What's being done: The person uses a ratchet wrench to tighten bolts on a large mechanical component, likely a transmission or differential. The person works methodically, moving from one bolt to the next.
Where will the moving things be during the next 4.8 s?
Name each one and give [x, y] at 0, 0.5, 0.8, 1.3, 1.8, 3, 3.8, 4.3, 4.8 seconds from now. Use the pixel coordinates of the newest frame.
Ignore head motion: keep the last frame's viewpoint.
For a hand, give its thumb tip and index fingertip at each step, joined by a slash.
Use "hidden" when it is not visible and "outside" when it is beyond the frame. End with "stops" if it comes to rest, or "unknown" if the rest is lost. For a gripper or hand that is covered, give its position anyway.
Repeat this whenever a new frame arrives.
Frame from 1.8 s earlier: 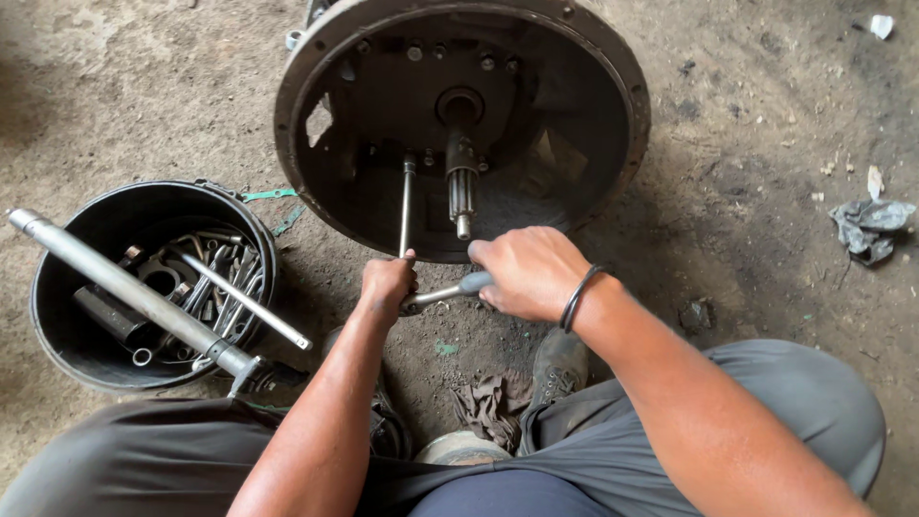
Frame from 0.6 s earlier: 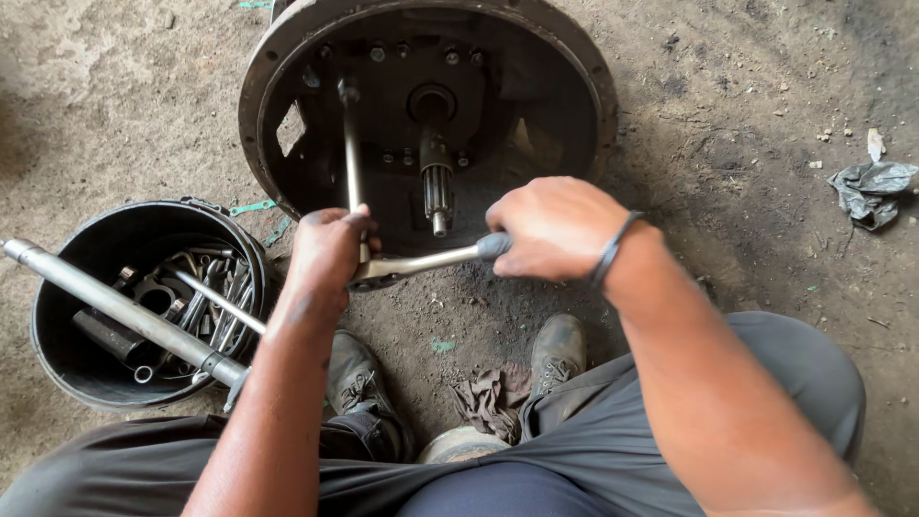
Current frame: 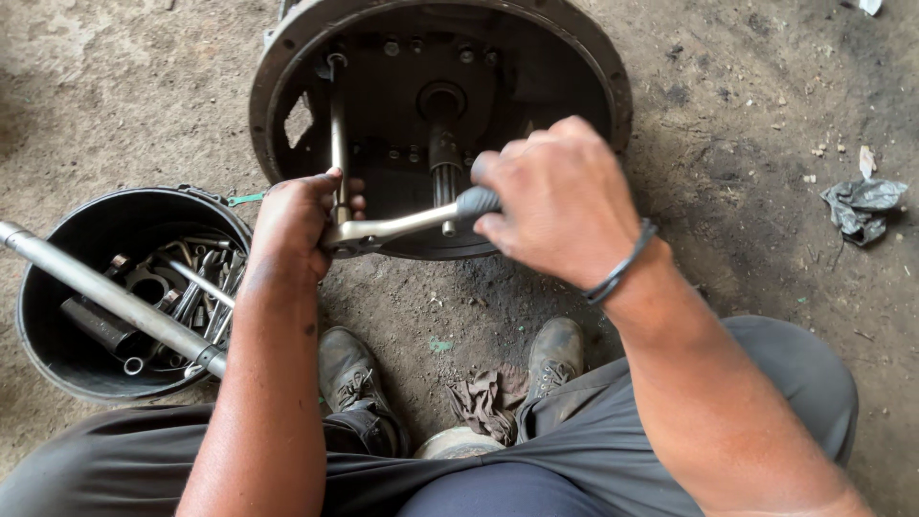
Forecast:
ratchet wrench with socket extension: [399, 225] [385, 209] [385, 219] [329, 238] [352, 220] [333, 217] [362, 198] [360, 201] [349, 216]
left hand: [334, 172]/[353, 184] [323, 168]/[340, 173] [322, 166]/[340, 173] [325, 152]/[334, 156] [305, 164]/[315, 156] [327, 154]/[333, 151] [331, 143]/[336, 136] [331, 139]/[334, 127] [331, 144]/[341, 129]
right hand: [477, 218]/[493, 196] [447, 198]/[452, 156] [470, 217]/[481, 189] [320, 282]/[326, 278] [429, 231]/[435, 230] [332, 264]/[350, 258] [381, 238]/[398, 188] [384, 243]/[409, 191] [350, 263]/[378, 233]

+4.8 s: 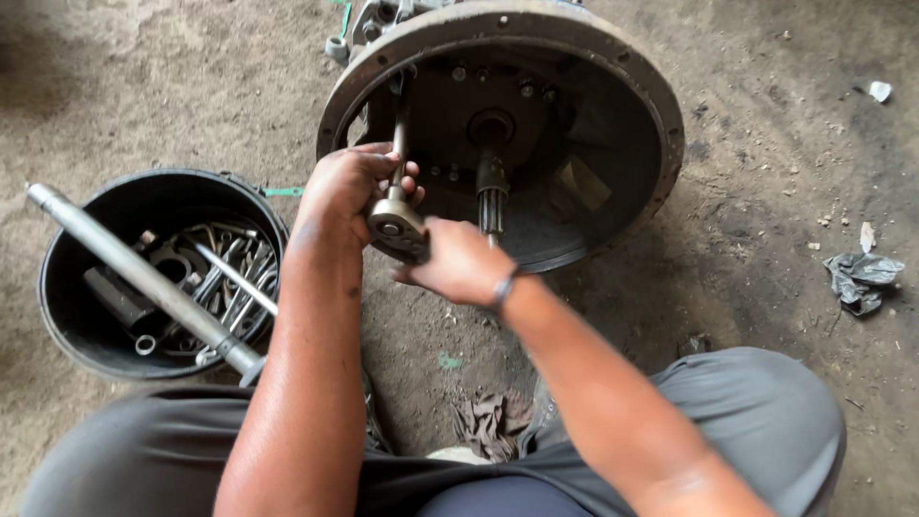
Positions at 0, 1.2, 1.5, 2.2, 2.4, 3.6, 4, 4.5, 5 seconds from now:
ratchet wrench with socket extension: [399, 230] [413, 241] [395, 235] [394, 231] [429, 211] [393, 159] [404, 213] [392, 153] [412, 231]
left hand: [394, 159]/[402, 145] [402, 173]/[402, 138] [400, 175]/[394, 133] [395, 157]/[407, 132] [396, 157]/[407, 134] [400, 167]/[376, 168] [337, 168]/[359, 174] [400, 169]/[376, 169] [366, 157]/[381, 168]
right hand: [396, 276]/[424, 250] [448, 261]/[467, 249] [344, 275]/[353, 284] [373, 271]/[389, 274] [448, 235]/[469, 203] [358, 286]/[364, 262] [438, 241]/[467, 201] [363, 284]/[381, 282] [437, 256]/[464, 250]

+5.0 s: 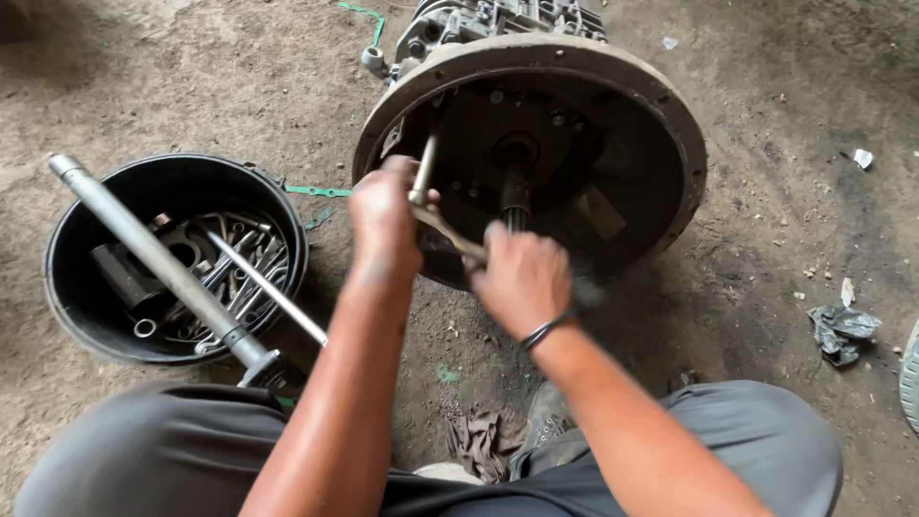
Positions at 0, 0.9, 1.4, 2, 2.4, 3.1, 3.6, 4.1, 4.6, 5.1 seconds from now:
ratchet wrench with socket extension: [442, 230] [441, 225] [429, 240] [431, 155] [444, 236] [431, 141] [458, 224] [452, 240] [442, 250] [457, 226]
left hand: [407, 154]/[417, 167] [416, 153]/[424, 166] [421, 165]/[402, 168] [451, 170]/[428, 170] [407, 156]/[410, 163] [464, 177]/[421, 166] [377, 166]/[393, 173] [440, 158]/[418, 165] [425, 168]/[404, 163] [424, 164]/[420, 170]
right hand: [464, 256]/[491, 252] [468, 256]/[492, 249] [409, 294]/[435, 291] [423, 261]/[434, 265] [479, 290]/[508, 255] [397, 267]/[408, 273] [493, 260]/[510, 197] [454, 263]/[481, 264] [439, 286]/[476, 297] [496, 258]/[523, 236]

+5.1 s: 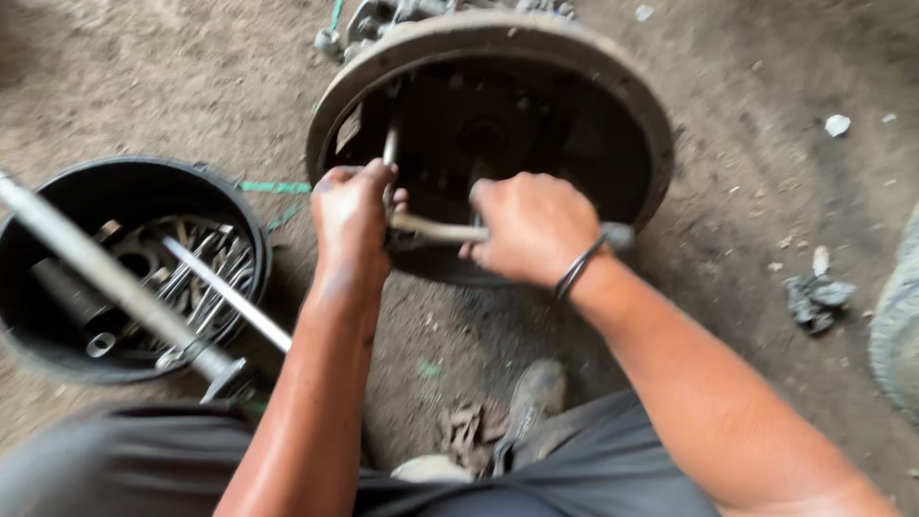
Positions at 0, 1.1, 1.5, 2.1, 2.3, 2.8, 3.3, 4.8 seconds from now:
ratchet wrench with socket extension: [425, 228] [422, 232] [389, 136] [427, 221] [415, 240] [387, 140] [416, 227] [413, 265]
left hand: [387, 163]/[384, 170] [373, 162]/[385, 171] [421, 175]/[378, 173] [369, 160]/[380, 170] [372, 156]/[369, 168] [414, 170]/[379, 169] [348, 164]/[367, 172] [404, 165]/[371, 161]
right hand: [466, 261]/[494, 237] [455, 261]/[485, 226] [368, 275]/[387, 274] [474, 233]/[496, 185] [450, 256]/[479, 247] [358, 261]/[359, 254] [459, 258]/[477, 213] [410, 277]/[422, 285]

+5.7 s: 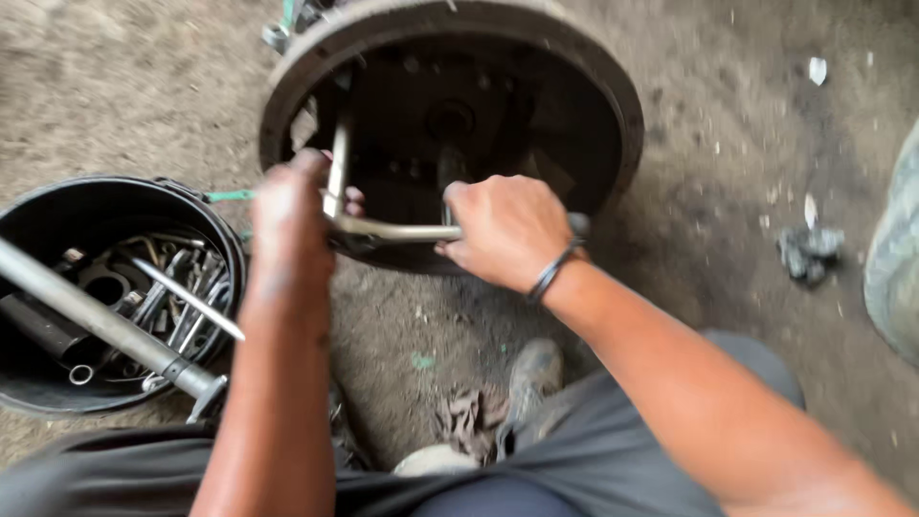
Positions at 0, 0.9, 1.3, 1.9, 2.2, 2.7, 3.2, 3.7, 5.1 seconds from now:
ratchet wrench with socket extension: [388, 231] [387, 219] [391, 244] [398, 241] [399, 233] [344, 141] [396, 225] [342, 151] [406, 231]
left hand: [318, 151]/[334, 161] [312, 174]/[326, 176] [344, 154]/[332, 166] [329, 163]/[331, 171] [326, 155]/[345, 164] [368, 169]/[328, 170] [314, 141]/[329, 153] [360, 151]/[324, 154] [314, 148]/[326, 157]
right hand: [437, 244]/[463, 222] [440, 236]/[460, 177] [422, 265]/[450, 255] [472, 298]/[483, 244] [453, 261]/[487, 222] [339, 289]/[350, 297] [503, 271]/[502, 209] [334, 311]/[352, 318] [530, 270]/[539, 248]

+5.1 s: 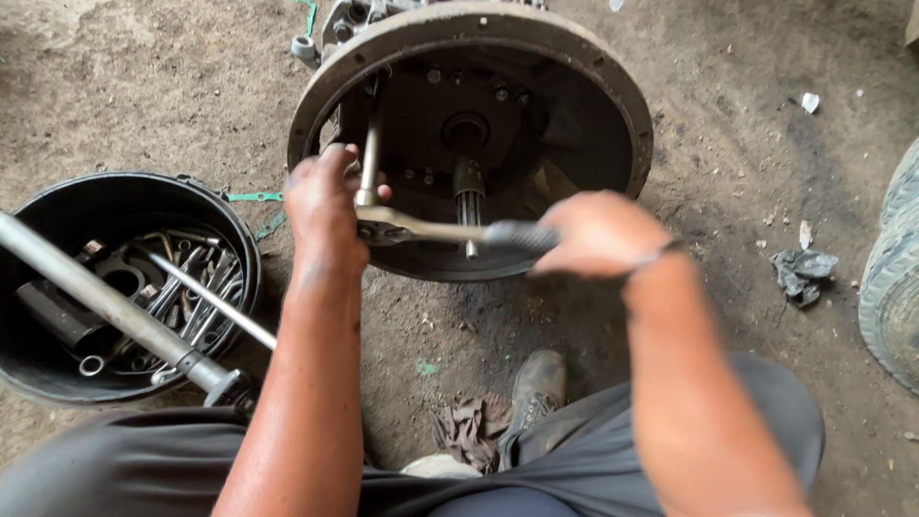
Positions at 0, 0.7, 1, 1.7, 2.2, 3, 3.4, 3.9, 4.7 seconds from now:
ratchet wrench with socket extension: [425, 228] [422, 247] [397, 271] [432, 207] [390, 276] [407, 251] [420, 247] [427, 235] [429, 187]
left hand: [346, 145]/[354, 155] [377, 144]/[371, 155] [394, 163]/[355, 157] [354, 144]/[364, 147] [393, 162]/[358, 158] [384, 154]/[368, 165] [377, 148]/[360, 157] [352, 149]/[370, 154] [345, 142]/[356, 150]
right hand: [542, 271]/[549, 252] [501, 302]/[506, 297] [406, 332]/[427, 329] [569, 210]/[574, 184] [388, 338]/[411, 333] [447, 309]/[453, 287] [493, 317]/[507, 293] [529, 278]/[538, 260] [535, 158]/[559, 117]

